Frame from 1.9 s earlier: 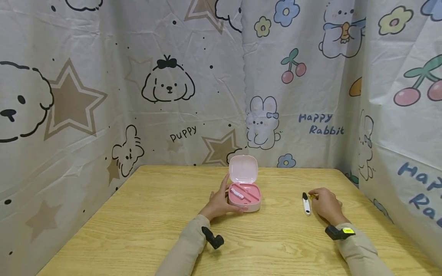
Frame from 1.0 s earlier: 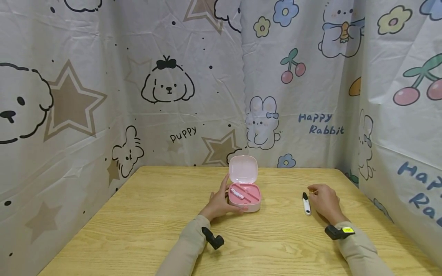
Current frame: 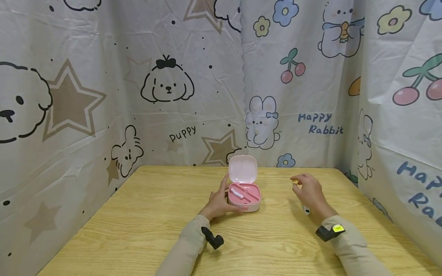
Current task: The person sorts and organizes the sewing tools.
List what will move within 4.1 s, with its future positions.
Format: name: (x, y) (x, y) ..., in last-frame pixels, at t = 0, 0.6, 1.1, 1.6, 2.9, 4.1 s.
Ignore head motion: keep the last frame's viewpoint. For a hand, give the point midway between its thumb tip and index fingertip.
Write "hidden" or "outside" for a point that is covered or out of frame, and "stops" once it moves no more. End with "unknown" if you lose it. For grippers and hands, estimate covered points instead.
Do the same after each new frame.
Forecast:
small orange sewing tool: (296, 182) (283, 182) (269, 186) (256, 188) (242, 198) (244, 199)
right hand: (290, 180) (278, 181) (265, 185) (253, 189) (240, 197) (241, 197)

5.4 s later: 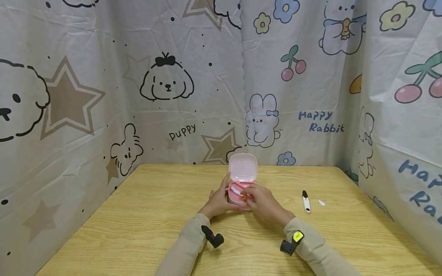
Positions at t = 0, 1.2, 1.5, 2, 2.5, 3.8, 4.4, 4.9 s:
black and white thread snips: (306, 202) (306, 202) (306, 202) (306, 202) (306, 200) (304, 193) (301, 184) (295, 178)
right hand: (243, 195) (284, 170) (293, 175) (299, 187) (299, 197) (302, 190) (301, 184) (294, 177)

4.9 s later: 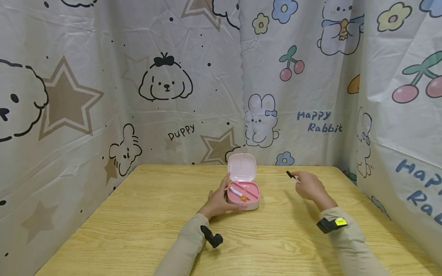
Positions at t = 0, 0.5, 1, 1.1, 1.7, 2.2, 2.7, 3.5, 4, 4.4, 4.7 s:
black and white thread snips: (294, 178) (286, 175) (276, 175) (274, 175) (260, 180) (249, 185) (242, 187) stops
right hand: (293, 177) (284, 174) (274, 174) (271, 174) (258, 180) (247, 185) (240, 188) stops

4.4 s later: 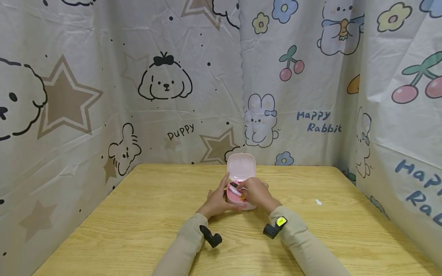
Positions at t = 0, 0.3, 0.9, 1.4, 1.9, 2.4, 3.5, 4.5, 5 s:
right hand: (239, 189) (239, 189) (238, 189) (238, 188) (239, 188) (245, 184) (292, 183) (313, 191) (313, 191)

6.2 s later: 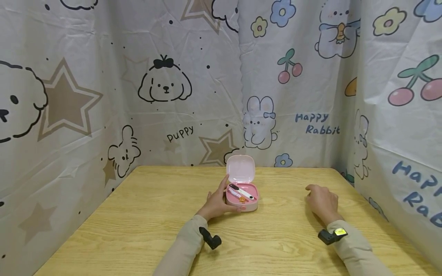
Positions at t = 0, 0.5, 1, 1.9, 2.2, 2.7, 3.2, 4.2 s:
right hand: (305, 191) (290, 187) (273, 185) (251, 185) (247, 184) (244, 184) stops

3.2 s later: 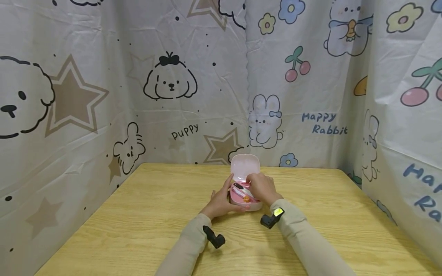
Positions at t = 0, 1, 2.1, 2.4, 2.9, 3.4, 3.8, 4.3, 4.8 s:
right hand: (248, 183) (248, 183) (267, 162) (263, 160) (260, 159) (261, 159) (261, 159) (260, 160) (260, 163)

